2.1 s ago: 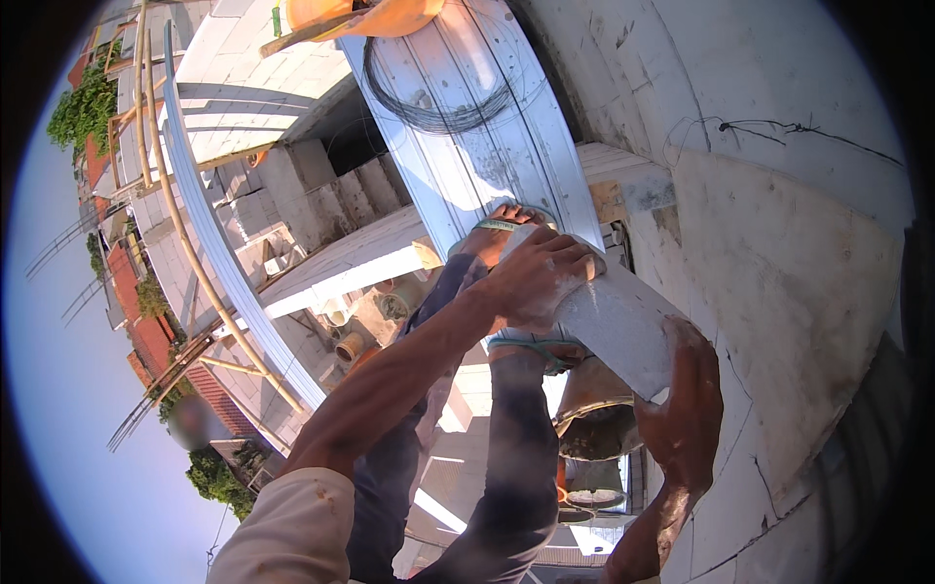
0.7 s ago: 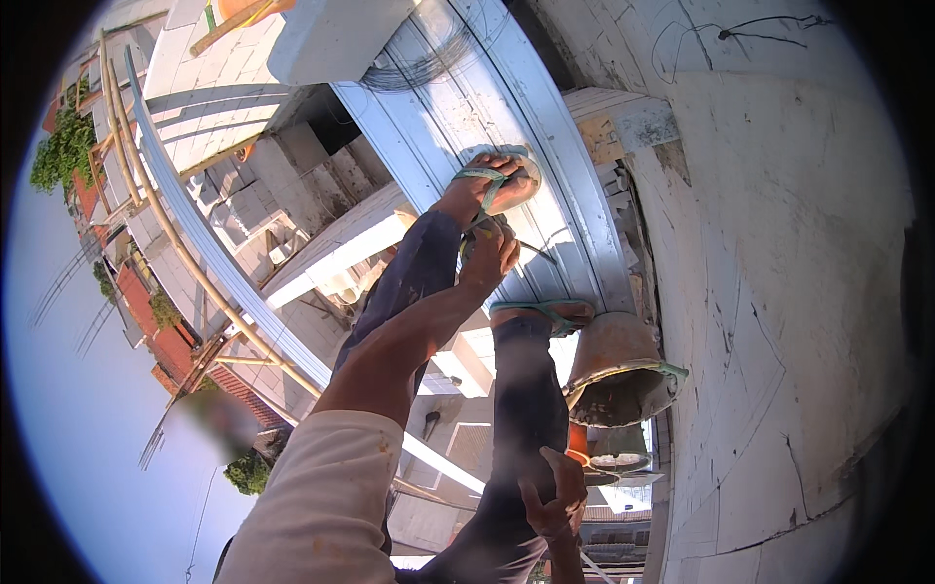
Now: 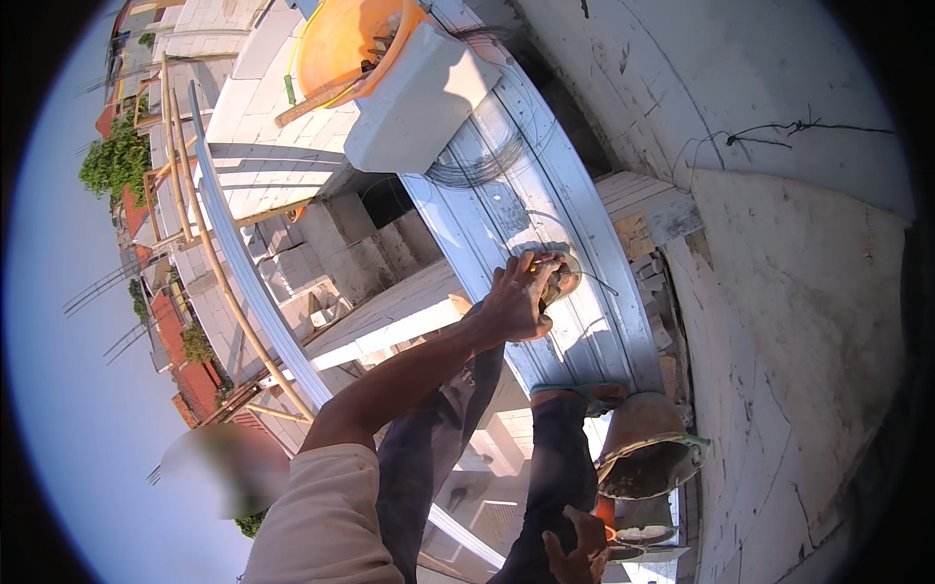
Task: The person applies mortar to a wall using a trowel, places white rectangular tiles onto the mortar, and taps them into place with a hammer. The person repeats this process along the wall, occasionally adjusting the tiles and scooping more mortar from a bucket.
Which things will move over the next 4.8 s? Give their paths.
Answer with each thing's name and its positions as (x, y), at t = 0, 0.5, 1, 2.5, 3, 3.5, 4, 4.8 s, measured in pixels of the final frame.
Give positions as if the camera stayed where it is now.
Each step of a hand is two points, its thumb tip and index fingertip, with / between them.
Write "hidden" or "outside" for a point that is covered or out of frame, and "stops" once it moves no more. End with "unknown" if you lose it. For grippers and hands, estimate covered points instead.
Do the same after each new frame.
black and yellow tape measure: (557, 280) (364, 50) hidden (382, 38) stops
dark mortar bucket with green handle: (646, 448) (646, 448) (646, 448) (508, 190) (486, 147) stops
trowel with wooden handle: (606, 470) (606, 470) (606, 470) (525, 229) (488, 194) (502, 212) (508, 237) (532, 247)
left hand: (538, 310)/(547, 259) (361, 41)/(319, 37) (557, 306)/(568, 267) (478, 512)/(465, 487) (488, 514)/(475, 490) (485, 511)/(477, 491) (480, 509)/(474, 486) (481, 498)/(471, 473)
right hand: (548, 535)/(571, 512) (546, 539)/(569, 515) (649, 515)/(672, 505) (447, 294)/(448, 301) (487, 232)/(522, 208) (518, 282)/(531, 282) (520, 317)/(542, 312) (565, 322)/(576, 313)

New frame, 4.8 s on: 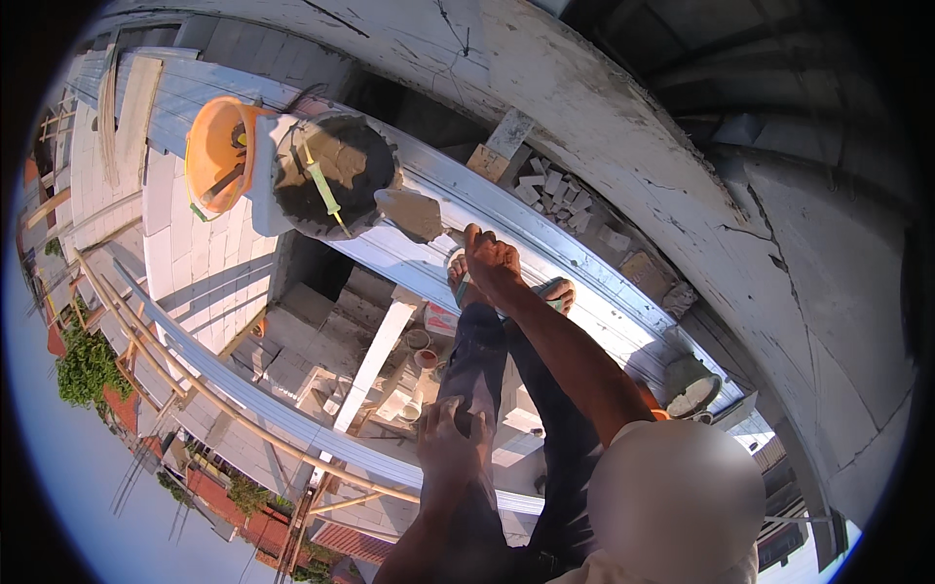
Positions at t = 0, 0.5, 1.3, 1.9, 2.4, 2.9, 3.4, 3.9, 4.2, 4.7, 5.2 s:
trowel with wooden handle: (424, 220) (614, 286) (614, 457) (558, 476) (528, 483) (582, 454) (591, 446) (615, 463) (630, 501) (727, 497) (747, 417)
orange water bucket: (653, 404) (653, 404) (653, 404) (653, 404) (653, 404) (653, 404) (626, 414) (653, 442) (668, 483) (707, 509) (669, 489)
left hand: (480, 419)/(458, 401) (495, 343)/(465, 317) (457, 403)/(458, 360) (563, 334)/(556, 285) (588, 370)/(574, 309) (537, 462)/(542, 348) (509, 440)/(530, 326) (511, 428)/(516, 335) (525, 452)/(525, 378) (539, 418)/(539, 400) (550, 432)/(552, 417)
right hand: (470, 253)/(475, 242) (629, 359)/(633, 346) (631, 530)/(639, 521) (489, 528)/(489, 521) (551, 504)/(537, 498) (605, 454)/(596, 445) (614, 440)/(602, 432) (639, 453)/(632, 450) (648, 493)/(641, 493) (702, 531)/(694, 532) outside/(680, 552)

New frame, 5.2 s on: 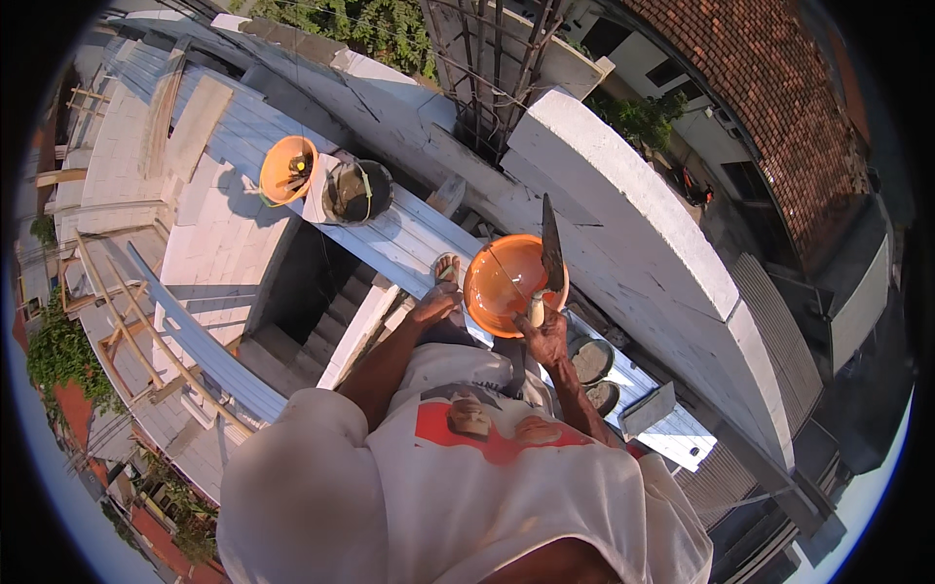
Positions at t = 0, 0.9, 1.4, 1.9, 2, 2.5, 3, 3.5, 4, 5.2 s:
trowel with wooden handle: (549, 260) (395, 168) (385, 183) (401, 160) (407, 153) (397, 196) (451, 187) (450, 212) (500, 240) (532, 458)
orange water bucket: (513, 285) (458, 194) (453, 203) (453, 194) (461, 187) (456, 213) (467, 204) (473, 221) (500, 273) (546, 424)
left hand: (464, 297)/(466, 296) (420, 242)/(430, 242) (438, 262)/(440, 258) (424, 235)/(431, 231) (432, 228)/(437, 222) (438, 274)/(439, 270) (441, 238)/(447, 232) (449, 280)/(448, 270) (431, 324)/(419, 299) (569, 347)/(569, 333)
right hand: (518, 319)/(524, 308) (430, 226)/(432, 208) (432, 238)/(433, 221) (432, 219)/(434, 203) (440, 212)/(441, 197) (433, 250)/(437, 237) (452, 228)/(458, 211) (452, 251)/(458, 233) (488, 299)/(494, 286) (524, 436)/(518, 435)

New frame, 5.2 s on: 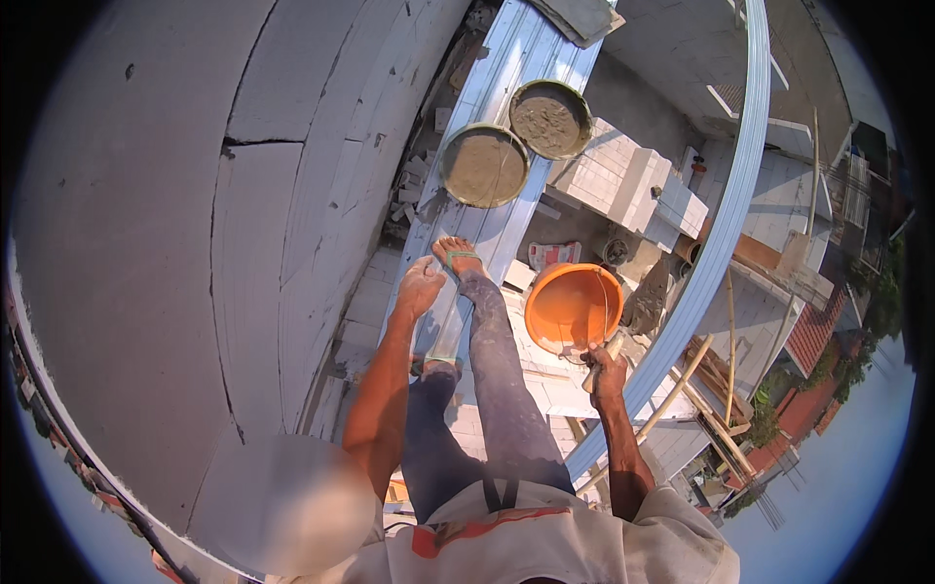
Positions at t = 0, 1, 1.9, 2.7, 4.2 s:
trowel with wooden handle: (637, 311) (577, 218) (476, 211) (385, 388) (375, 404)
orange water bucket: (574, 308) (549, 233) (473, 179) (473, 179) hidden
dark green bucket full of wet mortar: (485, 166) (433, 244) (382, 396) (389, 414) (400, 388)
left hand: (442, 277)/(428, 261) (456, 266)/(446, 285) (373, 425)/(380, 415) (383, 432)/(393, 424) (429, 402)/(430, 402)
right hand: (594, 343)/(592, 346) (560, 283)/(565, 279) (514, 247)/(519, 230) (422, 394)/(416, 378) (363, 403)/(357, 402)

